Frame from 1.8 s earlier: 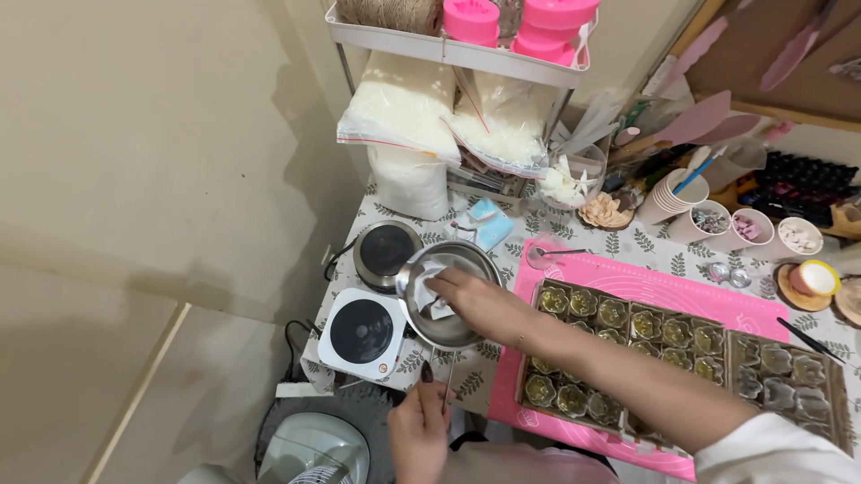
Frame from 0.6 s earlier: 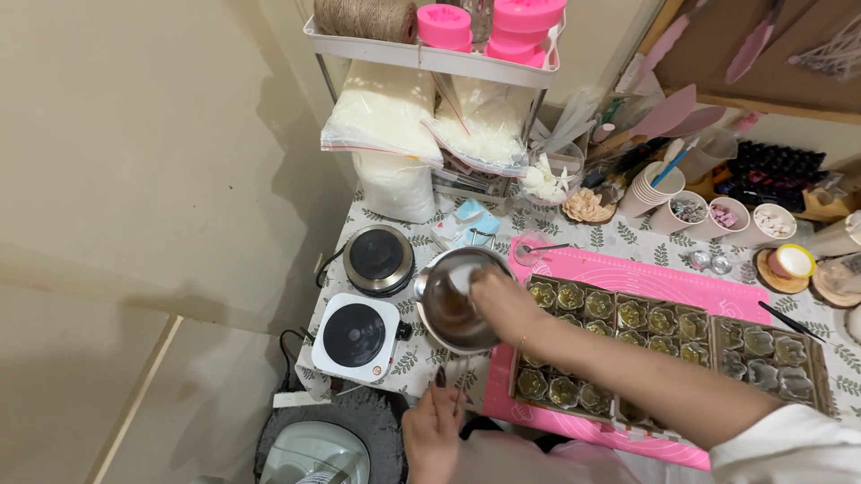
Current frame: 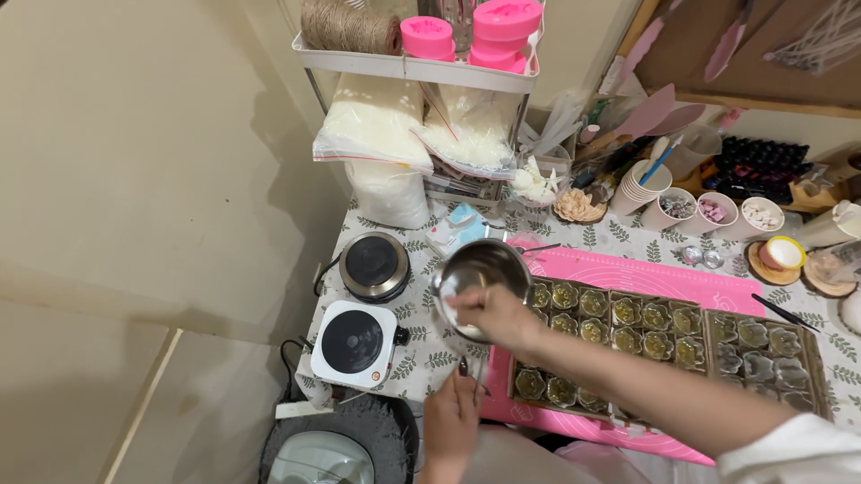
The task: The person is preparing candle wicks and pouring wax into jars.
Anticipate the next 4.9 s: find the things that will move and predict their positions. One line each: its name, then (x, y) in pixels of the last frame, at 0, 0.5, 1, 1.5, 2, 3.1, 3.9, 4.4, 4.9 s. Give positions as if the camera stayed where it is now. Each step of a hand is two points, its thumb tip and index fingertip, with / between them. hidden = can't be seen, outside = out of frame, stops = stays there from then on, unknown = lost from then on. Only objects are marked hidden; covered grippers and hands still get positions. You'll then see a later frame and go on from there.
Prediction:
steel melting pot with wire handle: (484, 288) (491, 296) (497, 293) (486, 291) (481, 274) (518, 297) (506, 298) (491, 298) (501, 313)
white tissue: (453, 301) (487, 276) (469, 290) (477, 265) (451, 300) (471, 278) (467, 306) (465, 323) (488, 282)
left hand: (465, 374)/(478, 390) (450, 371)/(461, 395) (463, 373)/(473, 395) (454, 369)/(466, 395) (456, 361)/(470, 379) (470, 374)/(480, 403) (462, 376)/(471, 396) (459, 380)/(465, 396) (451, 379)/(458, 412)
right hand: (457, 320)/(445, 308) (521, 298)/(507, 291) (491, 309)/(478, 304) (494, 298)/(484, 284) (454, 302)/(446, 291) (500, 304)/(490, 299) (494, 306)/(491, 290) (469, 316)/(461, 315) (524, 309)/(519, 297)

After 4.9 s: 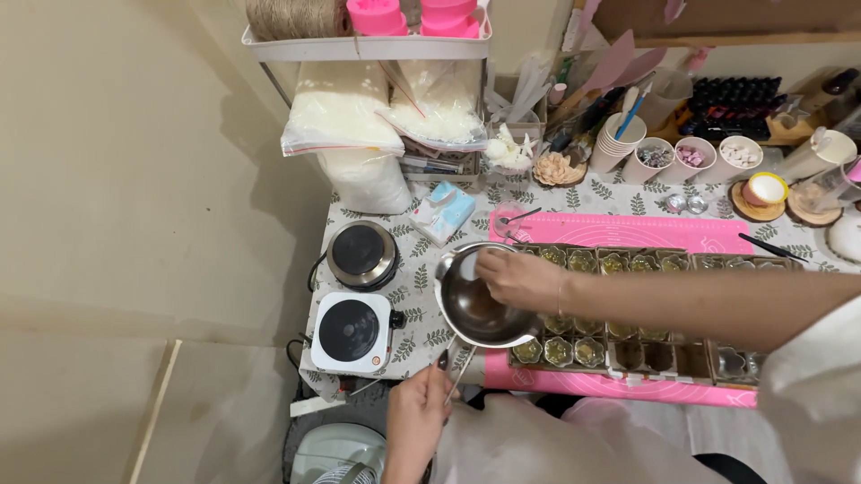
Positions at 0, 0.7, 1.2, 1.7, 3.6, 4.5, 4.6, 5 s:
steel melting pot with wire handle: (487, 294) (472, 308) (406, 324) (470, 300) hidden (421, 301) (434, 307) (466, 327)
white tissue: (472, 265) (435, 310) (403, 328) (452, 326) (729, 311) hidden hidden hidden
small red bowl of wicks: hidden hidden (461, 288) (461, 288) (461, 288) (461, 288) (524, 256) (524, 243)
left hand: (443, 365)/(454, 396) (435, 390)/(446, 405) (382, 414)/(396, 429) (421, 376)/(429, 391) unknown
right hand: (510, 287)/(504, 276) (461, 324)/(453, 317) (415, 338)/(403, 324) (457, 324)/(457, 318) (723, 339)/(736, 334) (537, 258)/(537, 250) (535, 257)/(535, 256) (535, 243)/(533, 241)

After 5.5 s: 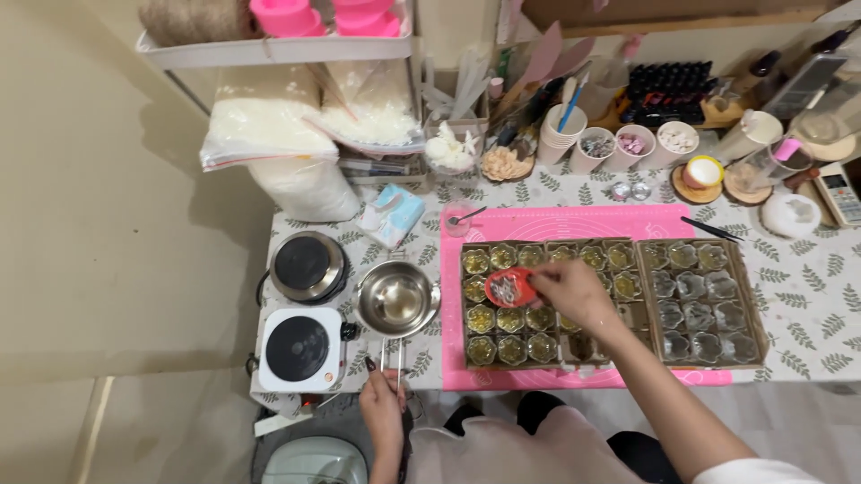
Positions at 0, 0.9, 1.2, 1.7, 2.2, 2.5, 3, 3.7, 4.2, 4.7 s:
steel melting pot with wire handle: (397, 298) (355, 310) stops
small red bowl of wicks: (510, 288) (532, 296) (501, 293) (516, 282) (492, 292) (476, 304) (446, 303) (369, 330) (375, 339) (380, 337)
black tweezers: (712, 230) (712, 230) (652, 213) (685, 201) (655, 204) (520, 274) (465, 290) (493, 227) (452, 252) (458, 255)
left hand: (373, 370)/(398, 378) (540, 268)/(568, 262) (519, 275)/(536, 265) (525, 258)/(553, 243) (478, 278)/(507, 264) (444, 283)/(479, 277) (411, 286)/(446, 278) (343, 316)/(370, 301) (341, 329)/(370, 313) (343, 325)/(376, 312)
right hand: (535, 277)/(529, 276) (611, 234)/(598, 241) (661, 209)/(661, 204) (681, 213)/(690, 203) (633, 220)/(624, 209) (583, 298)/(551, 286) (533, 328)/(505, 313) (498, 236)/(492, 231) (456, 263)/(452, 256) (463, 263)/(458, 256)

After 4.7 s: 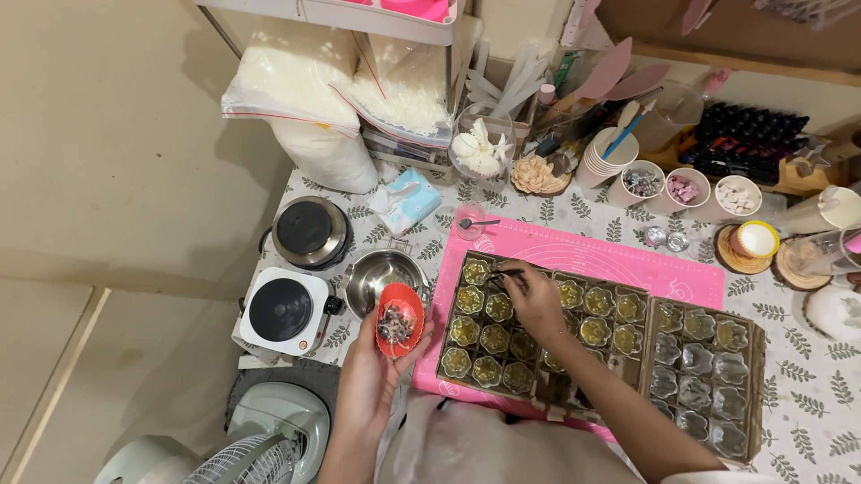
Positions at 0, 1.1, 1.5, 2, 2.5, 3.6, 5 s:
small red bowl of wicks: (398, 320) (446, 319) (448, 321) (469, 323) (438, 322) (452, 319) (476, 320)
black tweezers: (506, 272) (519, 319) (533, 316) (554, 319) (566, 281) (577, 292) (539, 319)
left hand: (372, 311)/(407, 307) (414, 310)/(445, 303) (416, 313)/(448, 303) (438, 314)/(468, 306) (415, 324)/(440, 317) (421, 323)/(445, 320) (441, 317)/(469, 315)
right hand: (507, 279)/(503, 270) (524, 330)/(515, 315) (537, 324)/(532, 308) (553, 327)/(551, 311) (565, 284)/(562, 282) (563, 298)/(562, 285) (540, 328)/(537, 315)

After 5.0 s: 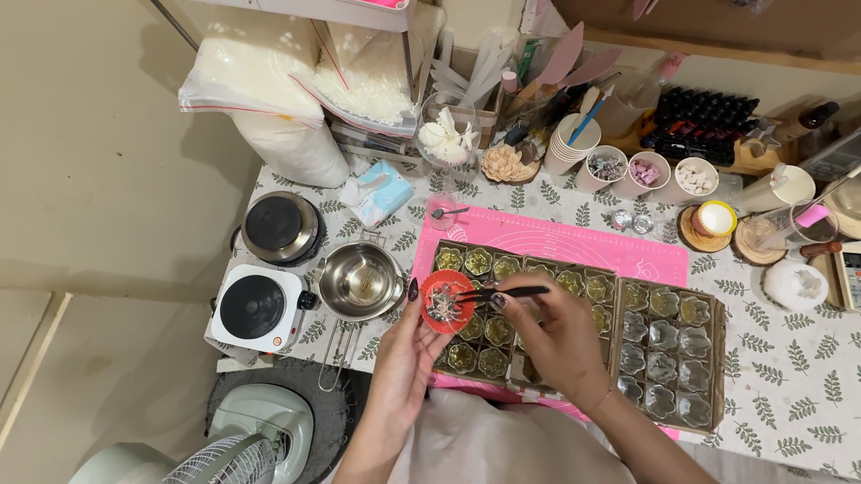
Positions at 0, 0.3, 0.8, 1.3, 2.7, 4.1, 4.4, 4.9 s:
small red bowl of wicks: (447, 301) (446, 301) (458, 302) (430, 304) (449, 306) (394, 308) (398, 304) (420, 303)
black tweezers: (503, 293) (510, 293) (515, 281) (550, 274) (504, 294) (473, 279) (475, 282) (512, 278)
left hand: (412, 299)/(441, 297) (414, 300)/(440, 295) (428, 301)/(452, 300) (399, 307)/(421, 301) (416, 307)/(440, 304) (363, 316)/(386, 309) (367, 312)/(389, 305) (387, 309)/(409, 304)
right hand: (507, 304)/(504, 291) (512, 300)/(512, 286) (516, 287)/(513, 276) (550, 277)/(550, 277) (505, 303)/(502, 292) (474, 283)/(472, 281) (477, 287)/(476, 282) (509, 283)/(508, 273)

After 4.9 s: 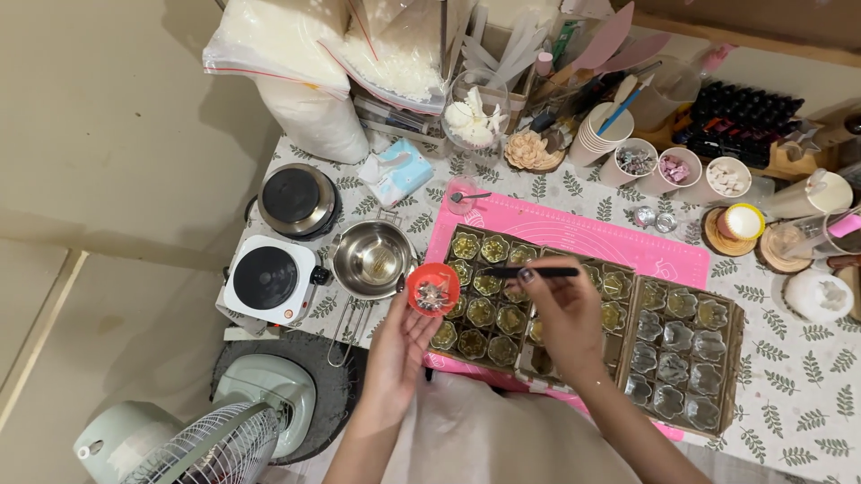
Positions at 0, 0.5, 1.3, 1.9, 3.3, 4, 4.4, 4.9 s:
small red bowl of wicks: (433, 289) (444, 291) (449, 296) (447, 293) (451, 292) (452, 292) (452, 293) (399, 290)
black tweezers: (531, 272) (493, 290) (488, 293) (507, 282) (510, 273) (505, 279) (504, 282) (533, 278)
left hand: (400, 293)/(422, 290) (414, 294)/(433, 290) (418, 297)/(438, 293) (418, 298)/(436, 290) (417, 297)/(437, 291) (419, 296)/(442, 289) (419, 296)/(443, 291) (372, 295)/(393, 283)
right hand: (528, 276)/(528, 266) (497, 293)/(497, 285) (493, 300)/(492, 287) (507, 286)/(506, 281) (511, 277)/(512, 272) (505, 281)/(505, 276) (501, 284)/(502, 279) (531, 280)/(530, 279)

